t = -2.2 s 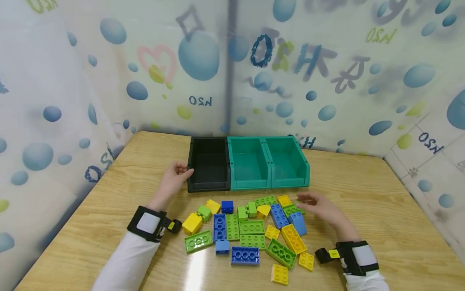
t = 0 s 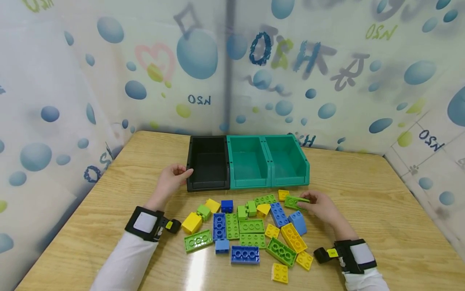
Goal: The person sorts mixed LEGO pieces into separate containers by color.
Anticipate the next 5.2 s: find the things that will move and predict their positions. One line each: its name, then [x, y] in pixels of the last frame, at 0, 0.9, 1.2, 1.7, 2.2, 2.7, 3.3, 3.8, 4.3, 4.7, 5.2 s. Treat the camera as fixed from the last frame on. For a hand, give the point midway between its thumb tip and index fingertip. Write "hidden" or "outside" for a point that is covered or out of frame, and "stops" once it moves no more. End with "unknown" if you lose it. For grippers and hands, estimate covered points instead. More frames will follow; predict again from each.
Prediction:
lime green flat LEGO plate: [296, 202] [307, 182] [304, 163] [289, 159] [282, 169] [280, 172] [278, 174] [282, 175] stops
right hand: [295, 202] [305, 180] [304, 162] [288, 158] [281, 165] [279, 169] [275, 170] [279, 162] [290, 163] [295, 172] [296, 186]

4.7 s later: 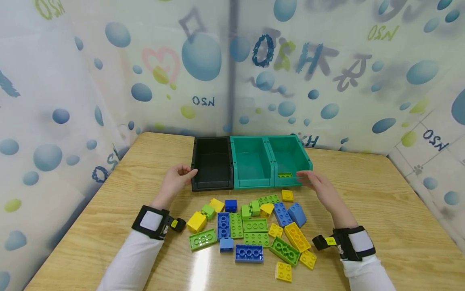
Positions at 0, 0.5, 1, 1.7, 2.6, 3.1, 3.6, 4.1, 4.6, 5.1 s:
light blue LEGO brick: [297, 214] [297, 214] [297, 214] [295, 212] [297, 211] [293, 197] [268, 175] [250, 165] [249, 171] [249, 172]
right hand: [298, 172] [300, 185] [285, 202] [284, 211] [290, 205] [286, 191] [262, 172] [243, 165] [243, 171] [241, 172]

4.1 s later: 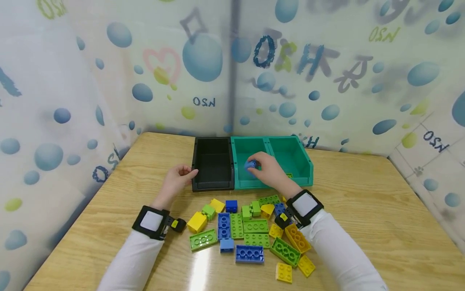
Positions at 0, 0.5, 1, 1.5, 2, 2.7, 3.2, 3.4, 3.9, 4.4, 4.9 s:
right hand: [244, 165] [243, 171] [242, 172] [238, 175] [244, 169] [272, 192] [273, 216] [274, 218] [273, 219] [275, 217] [277, 212]

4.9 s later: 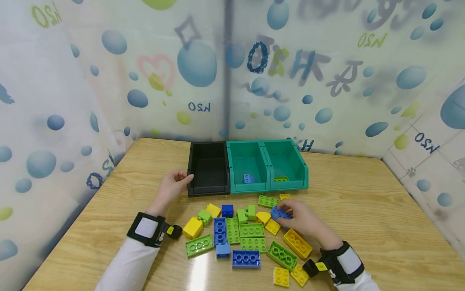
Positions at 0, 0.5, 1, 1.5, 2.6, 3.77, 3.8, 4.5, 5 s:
blue flat LEGO plate: [280, 213] [286, 202] [286, 199] [275, 167] [245, 167] [244, 174] [244, 174] [249, 174] [249, 174]
right hand: [273, 215] [280, 203] [280, 197] [269, 167] [240, 168] [240, 171] [240, 170] [249, 162] [266, 171]

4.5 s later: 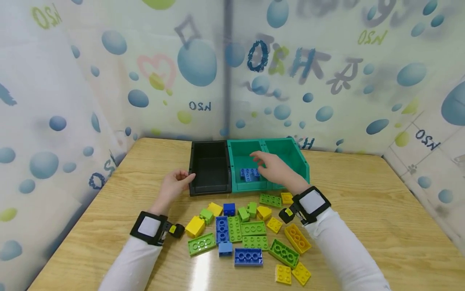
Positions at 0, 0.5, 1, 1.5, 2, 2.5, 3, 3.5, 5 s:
long yellow LEGO plate: [297, 238] [297, 238] [297, 238] [297, 238] [297, 238] [298, 239] [299, 237] [299, 229] [225, 179]
right hand: [250, 161] [267, 169] [280, 188] [283, 207] [283, 228] [281, 235] [283, 234] [286, 228] [216, 179]

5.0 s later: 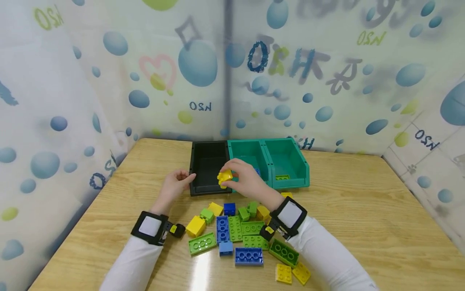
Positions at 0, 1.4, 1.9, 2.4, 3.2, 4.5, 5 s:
long yellow LEGO plate: [225, 178] [214, 175] [212, 181] stops
right hand: [216, 179] [207, 185] [199, 190] [206, 187] [244, 192] [267, 220] [259, 218]

